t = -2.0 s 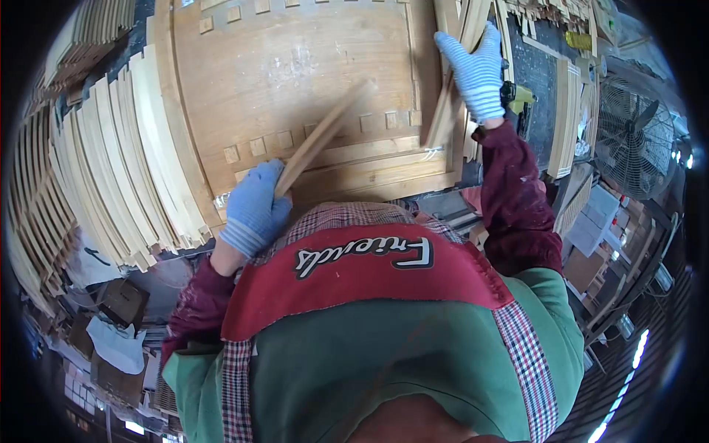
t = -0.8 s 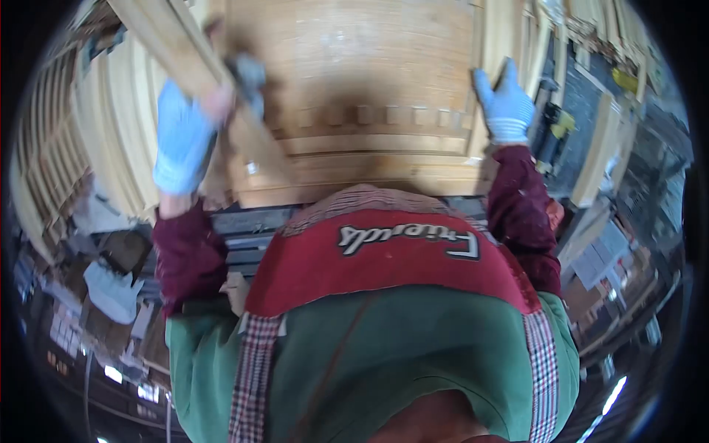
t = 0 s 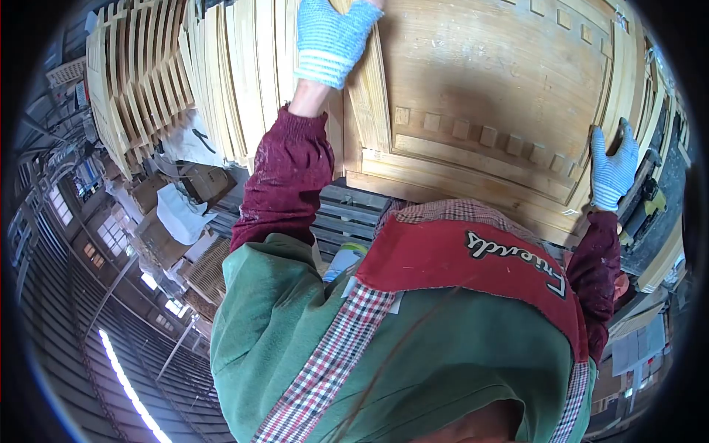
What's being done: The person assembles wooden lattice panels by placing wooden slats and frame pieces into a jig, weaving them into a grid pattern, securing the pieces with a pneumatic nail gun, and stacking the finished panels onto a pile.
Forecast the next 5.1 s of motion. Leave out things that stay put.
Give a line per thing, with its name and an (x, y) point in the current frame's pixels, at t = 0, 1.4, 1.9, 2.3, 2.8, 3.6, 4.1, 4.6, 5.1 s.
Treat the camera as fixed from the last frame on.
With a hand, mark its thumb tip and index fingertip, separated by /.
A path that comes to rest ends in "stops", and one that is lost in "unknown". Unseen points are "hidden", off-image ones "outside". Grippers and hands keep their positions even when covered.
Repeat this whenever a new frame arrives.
wide wooden frame rail: (363, 61) (380, 24) (379, 32) stops
bunch of thin wooden slats: hidden hidden hidden hidden hidden hidden hidden (538, 92) (557, 90)
left hand: outside (405, 28)/outside (410, 28)/outside (410, 25)/outside (410, 27)/outside (407, 27)/outside (471, 57)/(459, 18) (512, 113)/(499, 77) (415, 46)/(432, 40)

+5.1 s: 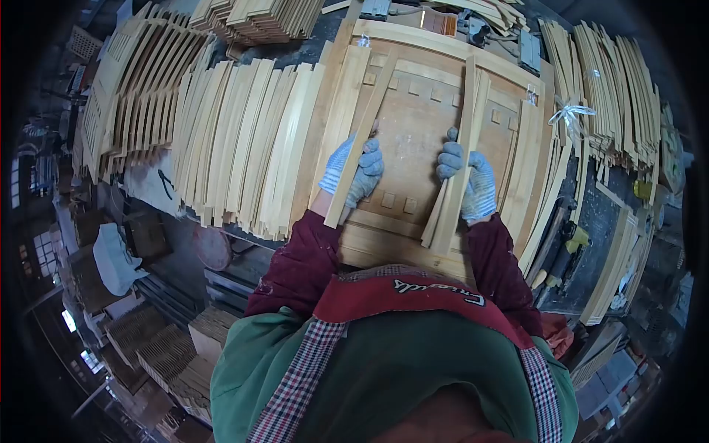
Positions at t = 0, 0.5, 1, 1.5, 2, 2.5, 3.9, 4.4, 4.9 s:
bunch of thin wooden slats: (461, 155) (434, 154) (442, 163) (450, 164) (454, 167) (469, 174) (484, 170) (479, 175) (492, 175)
thin wooden slat: hidden hidden (402, 145) (389, 137) stops
thin wooden slat: hidden hidden hidden hidden hidden (443, 158) (435, 147) stops
left hand: (362, 129)/(374, 125) (373, 143)/(367, 127) (410, 155)/(411, 130) (419, 167)/(418, 137) (411, 164)/(410, 145) (447, 196)/(436, 173) (438, 192)/(437, 171) (468, 198)/(458, 169) (454, 197)/(455, 162)
right hand: (468, 158)/(452, 134) (424, 151)/(417, 143) (436, 158)/(426, 153) (446, 160)/(434, 156) (454, 168)/(442, 155) (465, 179)/(452, 163) (483, 177)/(473, 171) (478, 180)/(477, 175) (481, 180)/(482, 177)

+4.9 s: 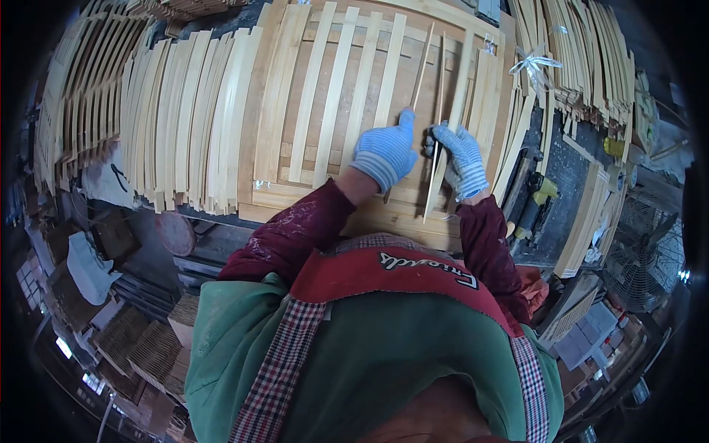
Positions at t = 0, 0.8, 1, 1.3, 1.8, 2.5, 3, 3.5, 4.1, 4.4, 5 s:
bunch of thin wooden slats: (448, 124) (446, 128) (457, 128) (456, 118) (511, 42) (528, 26) hidden hidden hidden hidden hidden
thin wooden slat: hidden hidden hidden (432, 126) (441, 112) (426, 106) (428, 119) stops
thin wooden slat: hidden hidden hidden hidden hidden hidden (599, 56) (455, 124) (452, 128) (450, 130) (450, 122)
left hand: (407, 149)/(406, 112) (406, 151)/(408, 116) (398, 150)/(398, 116) (397, 149)/(401, 123) (439, 161)/(447, 123) (436, 152)/(442, 110) (429, 145)/(439, 104) (379, 122)/(390, 89) (354, 128)/(372, 94) (350, 138)/(371, 104) outside
right hand: (435, 129)/(437, 126) (450, 124)/(440, 122) (447, 126)/(446, 122) (443, 124)/(442, 124) (513, 25)/(494, 25) (528, 29)/(535, 30) unknown

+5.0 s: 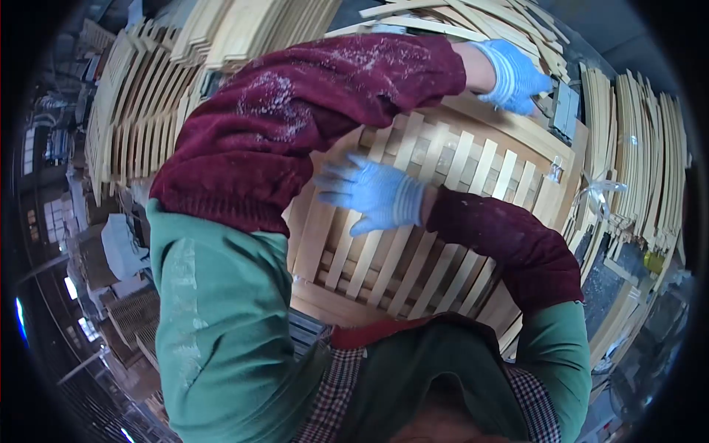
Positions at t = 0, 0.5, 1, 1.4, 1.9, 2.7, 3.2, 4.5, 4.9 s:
yellow-green pneumatic nail gun: (568, 318) (568, 318) (568, 318) (568, 318) (568, 318) (568, 318) (568, 318) (566, 338) (559, 339)
black clamp valve lever: (525, 102) (505, 91) (505, 91) (508, 90) (506, 92) (509, 90) (505, 85) stops
left hand: (532, 109)/(535, 84) (522, 89)/(518, 77) (522, 99)/(520, 86) (529, 91)/(521, 78) (526, 100)/(518, 89) (530, 91)/(520, 78) (459, 243)/(477, 193) (411, 343)/(426, 320) (322, 278)/(322, 259)
right hand: (354, 229)/(326, 193) (356, 232)/(331, 193) (353, 230)/(332, 193) (365, 222)/(354, 181) (496, 157)/(518, 135) (512, 159)/(515, 134) (540, 228)/(546, 201) (575, 332)/(570, 333) (553, 340)/(567, 339)

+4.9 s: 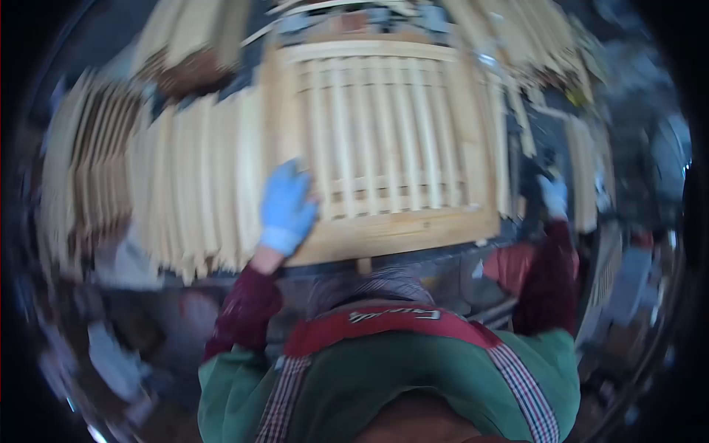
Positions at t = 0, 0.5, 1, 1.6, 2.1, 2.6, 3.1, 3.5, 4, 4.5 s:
claw hammer: (515, 172) (517, 166) (487, 76) (356, 86) (430, 98) (518, 162) (517, 169) hidden hidden hidden
yellow-green pneumatic nail gun: (545, 177) (544, 172) (544, 172) (544, 172) (544, 172) (544, 172) (545, 172) (515, 191) (343, 226) (339, 232)
left hand: (318, 197)/(310, 174) (310, 152)/(303, 129) (311, 152)/(300, 123) (310, 154)/(300, 123) (308, 154)/(302, 125) (313, 144)/(311, 117) (381, 183)/(375, 179) (402, 263)/(399, 243) (350, 288)/(335, 265) (347, 295)/(337, 274)
right hand: (541, 177)/(550, 172) (511, 160)/(522, 153) (476, 71)/(471, 79) (339, 66)/(337, 80) (421, 80)/(417, 91) (520, 159)/(528, 150) (539, 176)/(548, 176) (516, 231)/(498, 225) (314, 277)/(318, 266) (305, 283)/(311, 276)

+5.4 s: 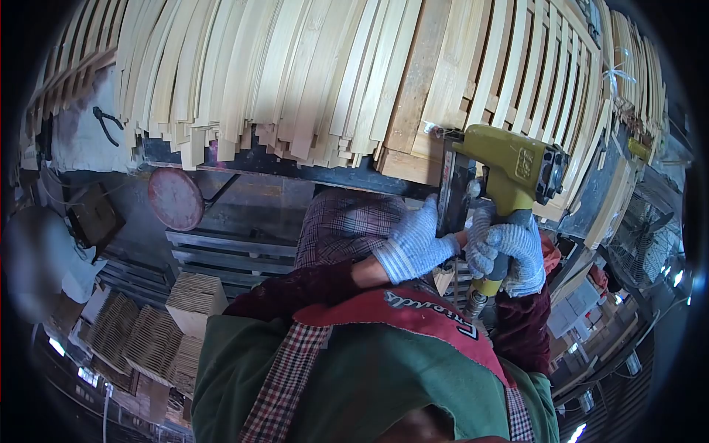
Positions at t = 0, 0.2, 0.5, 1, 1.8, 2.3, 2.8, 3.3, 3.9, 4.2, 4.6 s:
yellow-green pneumatic nail gun: (507, 168) (512, 172) (530, 186) (529, 188) (555, 210) (567, 219) (567, 218) (574, 226) (578, 231) stops
left hand: (461, 237)/(453, 201) (461, 238)/(456, 203) (476, 240)/(467, 207) (486, 240)/(465, 210) (514, 250)/(493, 225) (528, 253)/(516, 226) (531, 253)/(511, 226) (542, 253)/(528, 227) (550, 255)/(540, 231) stops
right hand: (488, 232)/(475, 202) (497, 233)/(482, 200) (517, 242)/(502, 200) (523, 239)/(507, 201) (547, 247)/(536, 217) (564, 249)/(552, 223) (565, 247)/(553, 221) (573, 250)/(560, 230) (579, 253)/(567, 233) (578, 252)/(565, 232) (581, 250)/(570, 229)

